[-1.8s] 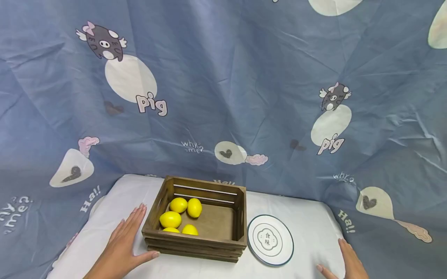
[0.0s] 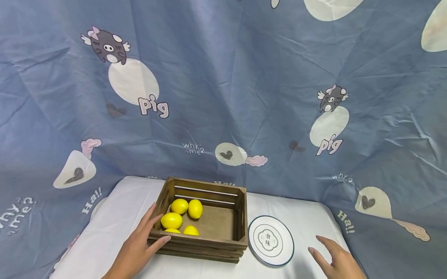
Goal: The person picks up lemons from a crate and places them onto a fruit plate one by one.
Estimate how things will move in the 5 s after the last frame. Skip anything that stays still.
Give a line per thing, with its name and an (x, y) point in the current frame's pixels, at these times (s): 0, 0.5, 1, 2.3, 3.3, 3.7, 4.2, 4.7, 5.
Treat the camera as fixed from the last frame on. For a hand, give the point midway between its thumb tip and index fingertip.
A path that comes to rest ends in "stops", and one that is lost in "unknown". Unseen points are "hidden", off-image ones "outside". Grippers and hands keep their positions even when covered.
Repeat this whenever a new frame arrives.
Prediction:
left hand: (163, 224) (163, 229) (161, 234) stops
right hand: (307, 243) (297, 232) (287, 225) (251, 227) (228, 220) (222, 219) (218, 218) (215, 219) (214, 219)

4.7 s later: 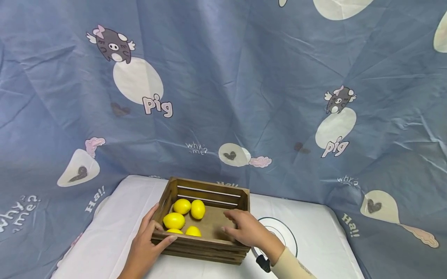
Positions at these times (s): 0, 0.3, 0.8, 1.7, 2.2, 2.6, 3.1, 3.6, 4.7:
right hand: (217, 220) (216, 220) (212, 223) (210, 225) (209, 226) (210, 230) (207, 233) (209, 231) (205, 230)

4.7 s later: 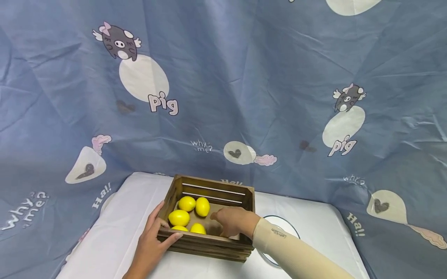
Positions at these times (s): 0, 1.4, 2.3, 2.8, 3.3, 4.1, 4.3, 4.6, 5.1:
right hand: (210, 228) (197, 228) (195, 229) (198, 231) stops

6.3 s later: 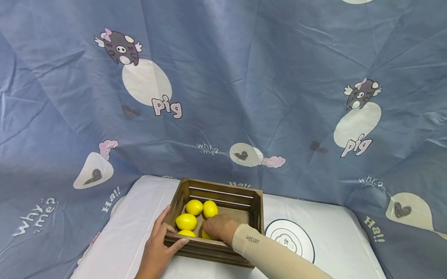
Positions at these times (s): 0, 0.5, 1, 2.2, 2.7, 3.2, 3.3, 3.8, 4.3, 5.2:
yellow lemon: (207, 233) (208, 233) (209, 233) (204, 224) (203, 220) (205, 216) (205, 215) (208, 214) (213, 215) (224, 217)
right hand: (208, 233) (209, 234) (210, 235) (199, 225) (198, 220) (200, 215) (200, 214) (203, 213) (207, 213) (217, 216)

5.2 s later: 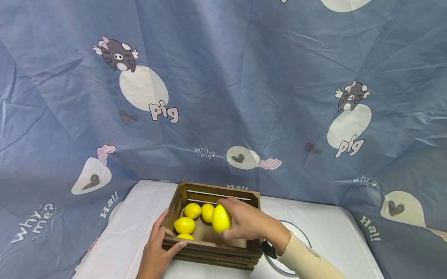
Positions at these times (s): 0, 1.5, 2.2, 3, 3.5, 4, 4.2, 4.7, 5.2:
yellow lemon: (222, 219) (249, 229) (263, 232) (272, 233) (278, 234) (283, 235) (283, 235) (285, 235) (288, 237)
right hand: (215, 218) (241, 227) (255, 230) (264, 232) (270, 232) (274, 231) (274, 232) (278, 232) (281, 235)

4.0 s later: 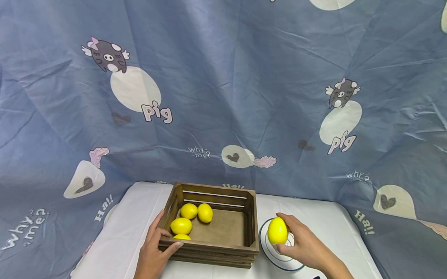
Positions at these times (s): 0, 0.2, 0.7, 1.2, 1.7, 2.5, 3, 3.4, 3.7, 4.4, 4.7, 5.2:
right hand: (269, 229) (270, 229) (273, 230) (277, 232) (277, 234) (277, 235) (276, 234) (273, 234) stops

